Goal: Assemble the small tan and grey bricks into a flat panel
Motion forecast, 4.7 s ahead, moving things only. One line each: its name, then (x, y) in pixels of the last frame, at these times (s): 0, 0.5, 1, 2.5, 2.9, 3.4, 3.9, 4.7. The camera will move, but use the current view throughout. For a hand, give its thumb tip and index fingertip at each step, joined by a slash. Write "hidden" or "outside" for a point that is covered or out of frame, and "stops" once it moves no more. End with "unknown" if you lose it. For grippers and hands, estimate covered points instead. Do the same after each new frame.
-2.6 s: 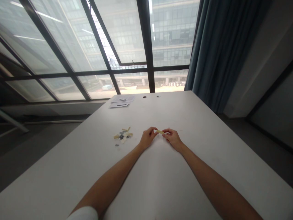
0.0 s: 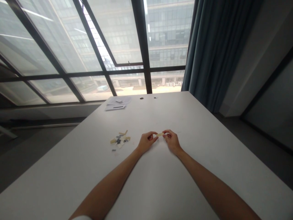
left hand: (157, 137)/(157, 135) (158, 137)/(157, 135) (159, 139)/(158, 136) (160, 143)/(161, 134) (159, 141)/(159, 132) stops
right hand: (163, 135)/(163, 133) (163, 134)/(164, 132) (164, 133)/(163, 135) (162, 135)/(162, 137) (163, 135)/(162, 130) (161, 140)/(160, 131) stops

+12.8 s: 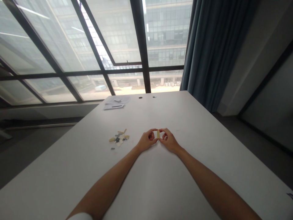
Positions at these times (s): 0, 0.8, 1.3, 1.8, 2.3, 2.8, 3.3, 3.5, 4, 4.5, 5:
right hand: (160, 139)/(158, 131) (160, 139)/(159, 131) (160, 139)/(158, 131) (160, 139)/(158, 131) (160, 139)/(158, 131) (159, 139)/(158, 131) (160, 139)/(158, 131) (160, 139)/(158, 131) (160, 139)/(158, 131) (161, 137)/(159, 130) (160, 136)/(160, 138)

